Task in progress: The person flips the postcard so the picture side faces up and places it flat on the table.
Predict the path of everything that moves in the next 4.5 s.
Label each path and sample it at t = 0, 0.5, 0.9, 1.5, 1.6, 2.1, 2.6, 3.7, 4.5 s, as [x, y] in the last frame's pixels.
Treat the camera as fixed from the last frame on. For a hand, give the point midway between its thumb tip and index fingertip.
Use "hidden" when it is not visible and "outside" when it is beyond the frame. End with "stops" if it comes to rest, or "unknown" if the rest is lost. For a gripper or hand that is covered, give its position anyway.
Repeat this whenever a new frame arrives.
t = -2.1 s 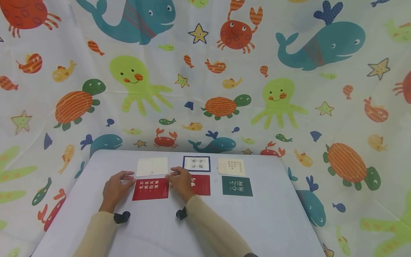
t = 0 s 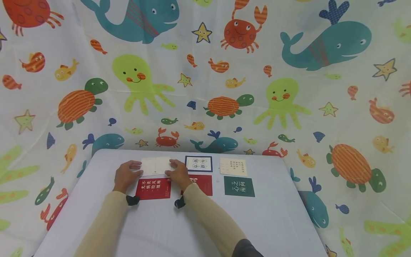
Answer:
blue postcard with white back: [155, 166] [156, 164] [156, 163] [156, 162] [156, 162] [157, 160] [157, 160] [158, 159] [158, 156]
left hand: [136, 169] [134, 167] [133, 164] [134, 163] [134, 162] [135, 161] [135, 160] [136, 156] [136, 155]
right hand: [163, 166] [166, 164] [168, 162] [169, 160] [169, 160] [168, 160] [169, 159] [171, 156] [170, 156]

